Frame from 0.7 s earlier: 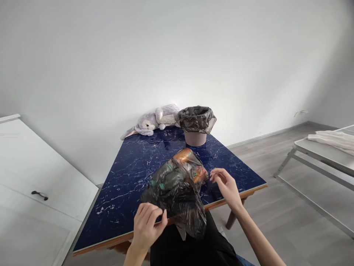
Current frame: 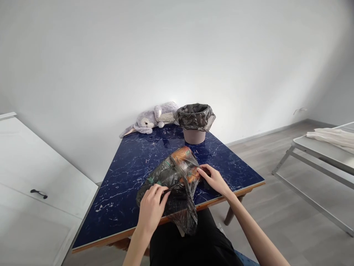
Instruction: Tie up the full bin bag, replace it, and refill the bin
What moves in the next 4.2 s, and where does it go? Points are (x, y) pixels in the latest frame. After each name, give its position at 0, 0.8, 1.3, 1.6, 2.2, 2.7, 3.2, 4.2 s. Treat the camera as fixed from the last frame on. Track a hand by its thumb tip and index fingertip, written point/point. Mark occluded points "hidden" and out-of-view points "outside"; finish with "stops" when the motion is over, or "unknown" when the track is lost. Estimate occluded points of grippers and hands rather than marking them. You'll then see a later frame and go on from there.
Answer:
black plastic bin bag: (173, 185) (171, 182) (172, 178) (172, 180) (165, 184) (164, 184) (165, 184) (167, 178)
clear bottle with teal cap: hidden (163, 176) (165, 171) (164, 175) (99, 180) (105, 165) (107, 167) (107, 167)
left hand: (169, 191)/(169, 189) (155, 195)/(160, 184) (162, 182)/(164, 172) (154, 183)/(152, 184) (88, 162)/(68, 171) (114, 166)/(99, 166) (117, 171)/(94, 170) (159, 174)/(154, 173)

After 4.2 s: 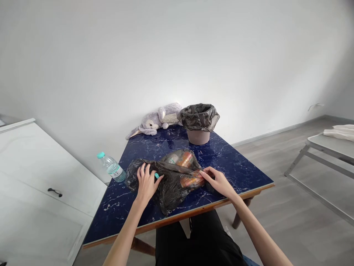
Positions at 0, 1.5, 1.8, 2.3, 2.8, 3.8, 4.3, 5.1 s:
black plastic bin bag: (170, 179) (151, 190) (152, 191) (152, 191) (152, 191) (161, 184) (163, 185) (175, 190)
clear bottle with teal cap: (168, 164) (87, 184) (77, 189) (101, 180) stops
orange soda can: (191, 180) (191, 180) (191, 180) (191, 180) (191, 180) (175, 182) (175, 182) (103, 206)
left hand: (163, 175)/(157, 173) (66, 175)/(73, 169) (58, 172)/(54, 171) (96, 167)/(90, 167) (131, 209)/(130, 209) (174, 193)/(171, 176) (177, 186)/(177, 177) (105, 202)/(99, 200)
right hand: (202, 173)/(203, 176) (202, 173)/(202, 176) (202, 173)/(202, 177) (202, 174)/(202, 177) (201, 174)/(202, 177) (201, 168)/(202, 173) (200, 169)/(202, 175) (214, 163)/(215, 168)

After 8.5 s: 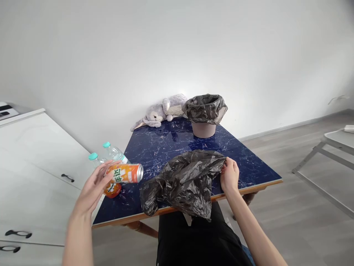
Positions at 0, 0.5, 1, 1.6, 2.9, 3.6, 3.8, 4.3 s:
black plastic bin bag: (184, 181) (183, 181) (180, 184) (179, 192) (172, 183) (176, 181) stops
left hand: (116, 171)/(115, 162) (133, 163)/(128, 151) (130, 164)/(128, 154) (168, 190)/(171, 182) (144, 201)/(152, 197) (182, 181)/(185, 167) (179, 178)/(182, 165) (155, 179)/(155, 169)
right hand: (227, 157)/(226, 161) (223, 157)/(223, 161) (215, 159)/(214, 154) (198, 178)/(195, 170) (208, 191)/(204, 191) (194, 173)/(194, 160) (182, 180)/(183, 167) (188, 176)/(187, 169)

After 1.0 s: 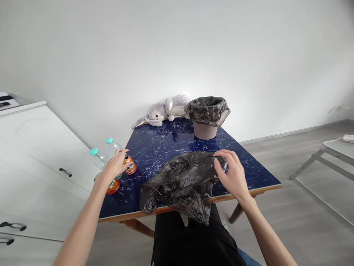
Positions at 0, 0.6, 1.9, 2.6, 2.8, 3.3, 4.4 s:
black plastic bin bag: (180, 183) (179, 191) (172, 182) (177, 180) (179, 179) (177, 181) (191, 172)
left hand: (131, 160)/(129, 151) (168, 188)/(171, 181) (144, 198)/(152, 195) (182, 181)/(186, 167) (179, 177)/(182, 165) (154, 177)/(155, 167) (180, 180)/(182, 165)
right hand: (216, 160)/(216, 155) (198, 178)/(196, 170) (208, 191)/(203, 191) (195, 173)/(195, 160) (183, 179)/(184, 166) (189, 176)/(187, 169) (199, 181)/(197, 185)

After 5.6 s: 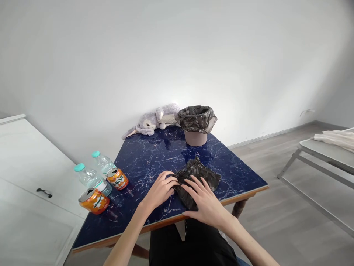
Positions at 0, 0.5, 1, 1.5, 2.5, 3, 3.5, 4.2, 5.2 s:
black plastic bin bag: (195, 180) (190, 182) (194, 174) (205, 158) (216, 154) stops
left hand: (173, 188)/(181, 186) (182, 182)/(180, 176) (181, 169)/(178, 164) (168, 168)/(165, 163) (166, 194)/(165, 181) (166, 195)/(165, 182) stops
right hand: (185, 207)/(182, 185) (199, 177)/(197, 173) (184, 183)/(185, 172) (202, 166)/(198, 159) (197, 183)/(197, 171) stops

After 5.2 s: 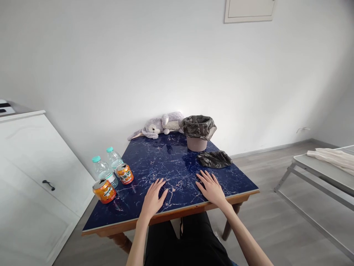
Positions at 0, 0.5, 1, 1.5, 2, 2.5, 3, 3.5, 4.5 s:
small mauve bin with black liner: (198, 132) (198, 132) (198, 132) (198, 132) (196, 133) (186, 131) (172, 141) (171, 148) (171, 148)
right hand: (197, 183)/(196, 174) (198, 183)/(197, 175) (198, 183)/(197, 175) (196, 142)/(193, 134) (191, 128)/(193, 123) (185, 128)/(185, 128) (174, 138)/(175, 138) (190, 148)/(187, 148) (198, 176)/(195, 178)

